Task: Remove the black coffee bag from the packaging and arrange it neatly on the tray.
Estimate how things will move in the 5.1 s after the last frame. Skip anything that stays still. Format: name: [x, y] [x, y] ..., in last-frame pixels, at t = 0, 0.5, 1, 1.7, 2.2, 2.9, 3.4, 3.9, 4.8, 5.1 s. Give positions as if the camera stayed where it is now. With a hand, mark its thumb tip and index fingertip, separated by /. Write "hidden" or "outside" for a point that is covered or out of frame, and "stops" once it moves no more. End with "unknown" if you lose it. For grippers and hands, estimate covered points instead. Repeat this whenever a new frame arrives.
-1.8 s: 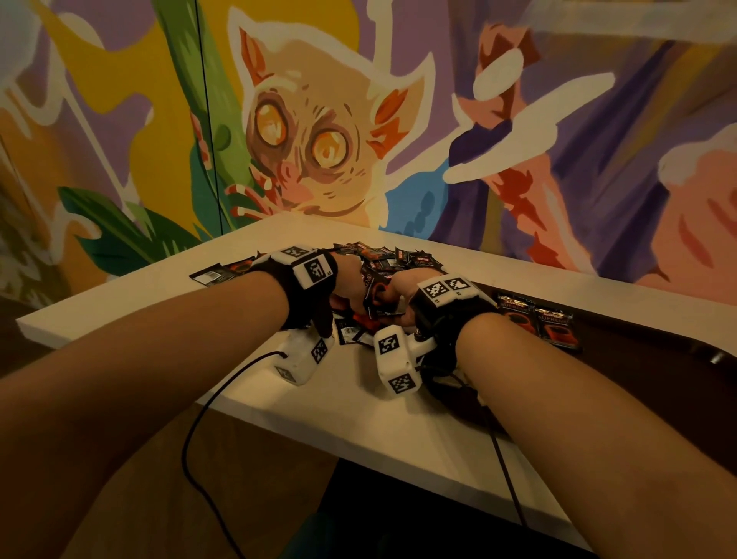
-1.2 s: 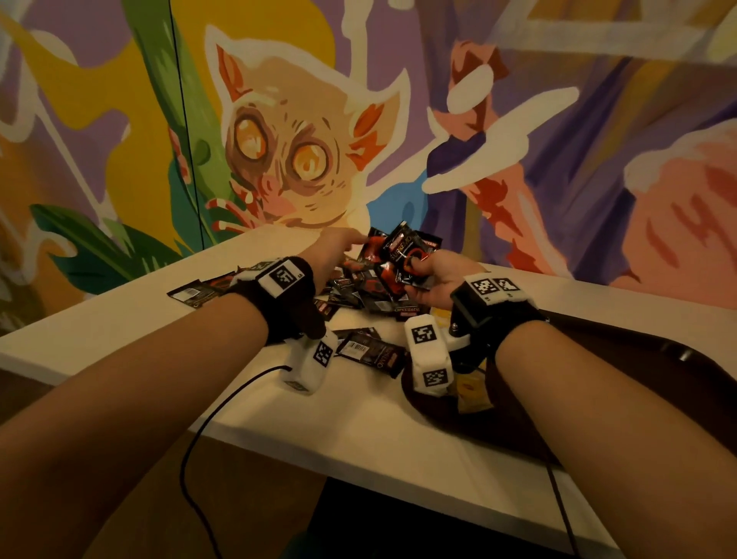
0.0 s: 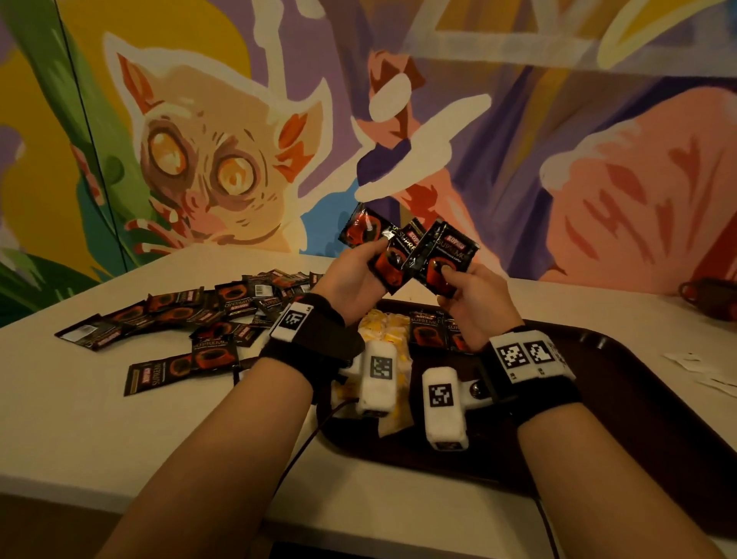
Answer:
black coffee sachet: [443, 256] [431, 245] [391, 249] [436, 257] [476, 330] [464, 335] stops
black coffee sachet: [397, 256] [381, 248] hidden hidden [425, 284] [432, 295] [426, 272] [446, 268] [443, 304] [431, 334]
black coffee sachet: [365, 227] [356, 222] hidden hidden hidden hidden [393, 258] [415, 268] [385, 280] [387, 291]
left hand: [388, 242]/[401, 234] [379, 228]/[392, 225] [409, 228]/[425, 230] [442, 262]/[446, 255] [434, 273]/[436, 283] [441, 288]/[445, 296] [429, 265]/[432, 265] [440, 283]/[445, 278] [395, 275]/[404, 280] [395, 288]/[408, 291]
right hand: [439, 270]/[441, 261] [432, 259]/[428, 242] [392, 261]/[406, 217] [441, 244]/[461, 215] [491, 335]/[491, 337] [481, 335]/[486, 336] [442, 282]/[443, 276] [452, 302]/[439, 280] [460, 309]/[448, 300] [451, 335]/[447, 326]

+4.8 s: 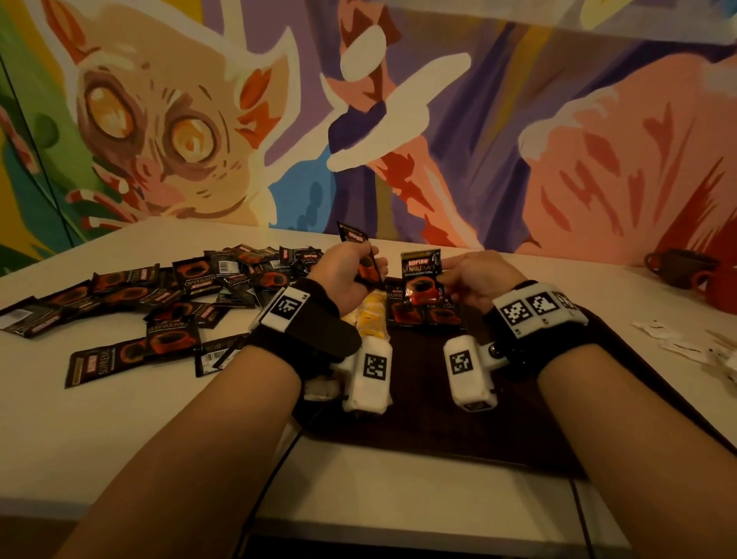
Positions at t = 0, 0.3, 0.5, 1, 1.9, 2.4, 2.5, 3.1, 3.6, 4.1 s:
black coffee sachet: [443, 315] [442, 313] [441, 312] [439, 309] [460, 291] [447, 315] stops
black coffee sachet: [421, 278] [408, 309] [409, 306] [408, 315] stops
black coffee sachet: [360, 254] [362, 265] [369, 268] [358, 257] [379, 258] [391, 269] [391, 267] [402, 239] [413, 239] [450, 278]
left hand: [370, 247]/[380, 253] [371, 262]/[384, 265] [379, 265]/[392, 271] [369, 250]/[382, 252] [394, 259]/[399, 261] [400, 266]/[412, 272] [401, 265]/[412, 270] [409, 232]/[431, 226] [415, 236]/[430, 231] [427, 271]/[435, 246]
right hand: [439, 282]/[426, 273] [429, 310]/[425, 300] [427, 310]/[425, 305] [424, 284]/[425, 289] [468, 307]/[470, 303] [463, 323]/[468, 313] [464, 320]/[469, 313] [456, 231]/[453, 245] [435, 255]/[441, 255] [447, 246]/[451, 226]

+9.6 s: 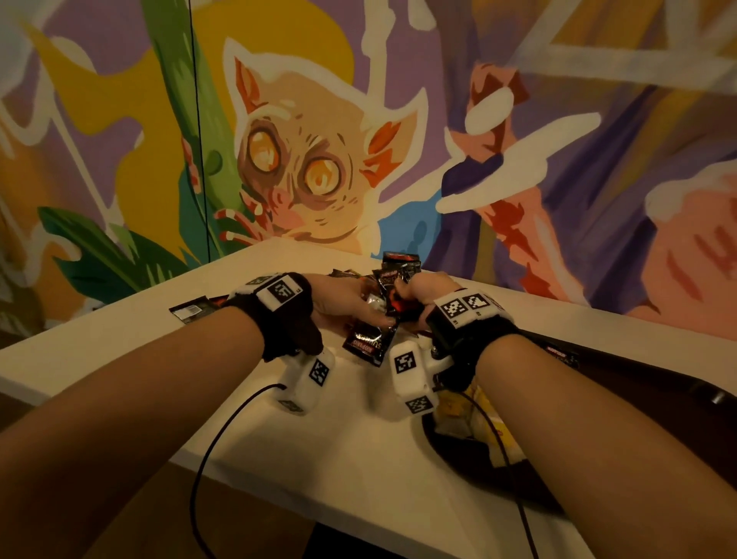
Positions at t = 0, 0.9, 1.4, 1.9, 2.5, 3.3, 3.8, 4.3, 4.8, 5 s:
black coffee sachet: hidden [536, 263] [559, 277] [586, 287] [543, 364] [528, 374] [528, 374] [528, 374] hidden hidden
black coffee sachet: hidden hidden hidden hidden hidden [549, 314] [579, 324] [574, 345] [551, 371] [548, 371]
left hand: [388, 326]/[404, 317] [549, 250]/[568, 255] [553, 218]/[583, 249] [566, 287]/[585, 286] [520, 309]/[525, 307] [537, 319]/[548, 318] [565, 304]/[558, 318] [504, 316]/[510, 323] [518, 333]/[517, 338] [517, 327]/[521, 335]
right hand: [394, 289]/[394, 287] [522, 251]/[519, 238] [520, 315]/[541, 215] [538, 312]/[568, 231] [550, 346]/[551, 341] [564, 323]/[551, 324] [563, 331]/[566, 323] [565, 343]/[576, 314] [549, 366]/[545, 347] [548, 365]/[544, 347]

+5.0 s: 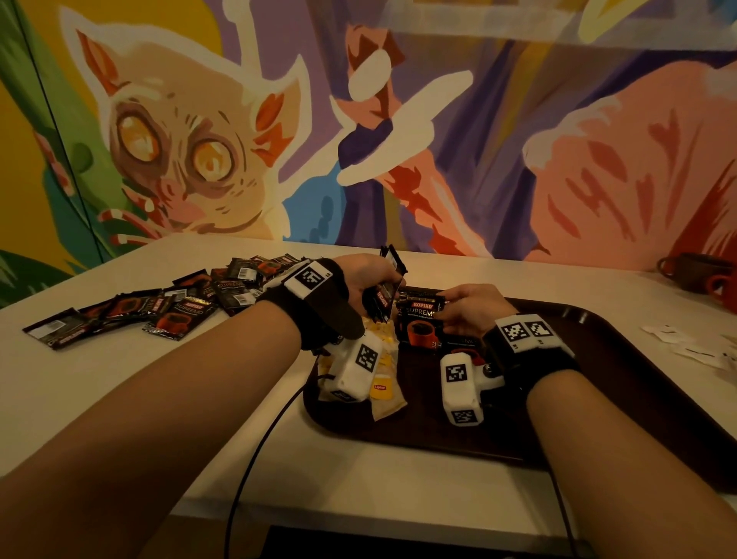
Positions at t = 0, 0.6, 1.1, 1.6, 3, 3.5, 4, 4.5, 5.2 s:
black coffee sachet: hidden hidden hidden [402, 282] [459, 301] [469, 333] [464, 333] [463, 339] [463, 339]
black coffee sachet: hidden hidden hidden hidden [428, 253] [437, 294] [449, 298] [434, 281] [442, 293]
left hand: [401, 286]/[406, 292] [411, 291]/[414, 301] [417, 294]/[423, 304] [416, 284]/[422, 289] [448, 275]/[447, 272] [438, 303]/[445, 312] [455, 313]/[462, 322] [445, 280]/[458, 279] [418, 231]/[437, 256]
right hand: [437, 316]/[433, 301] [465, 332]/[470, 324] unknown

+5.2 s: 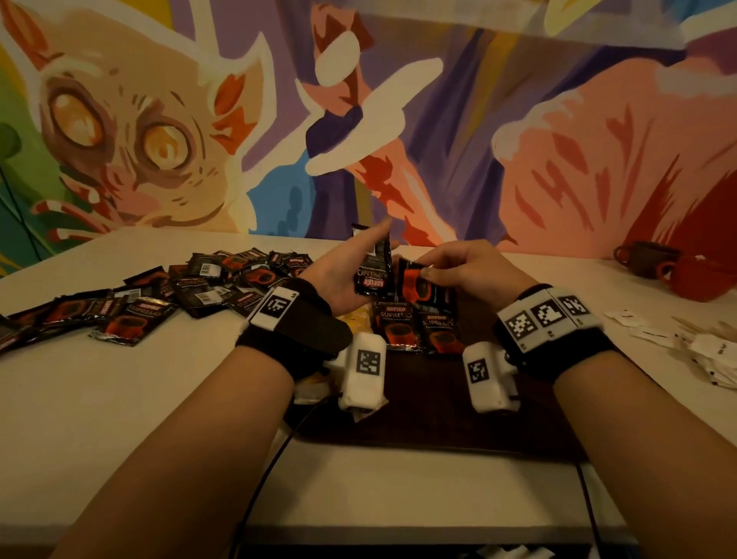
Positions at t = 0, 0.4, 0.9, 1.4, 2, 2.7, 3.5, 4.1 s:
black coffee sachet: [421, 286] [400, 263] [412, 311] [401, 326] [403, 347] [403, 347] [403, 347] hidden
black coffee sachet: [372, 263] [357, 263] [347, 267] [368, 292] [375, 290] [403, 270] [419, 311] [398, 326]
left hand: [394, 222]/[414, 247] [386, 276]/[392, 263] [366, 242]/[374, 252] [390, 276]/[398, 287] [379, 229]/[422, 273] [387, 273]/[386, 244] [389, 338]/[384, 305] [364, 284]/[364, 278]
right hand: [421, 273]/[414, 264] [412, 240]/[416, 208] [425, 297]/[414, 291] [409, 309]/[406, 299] [392, 271]/[394, 261] [412, 259]/[411, 238] [430, 305]/[429, 293] [410, 320]/[411, 309]

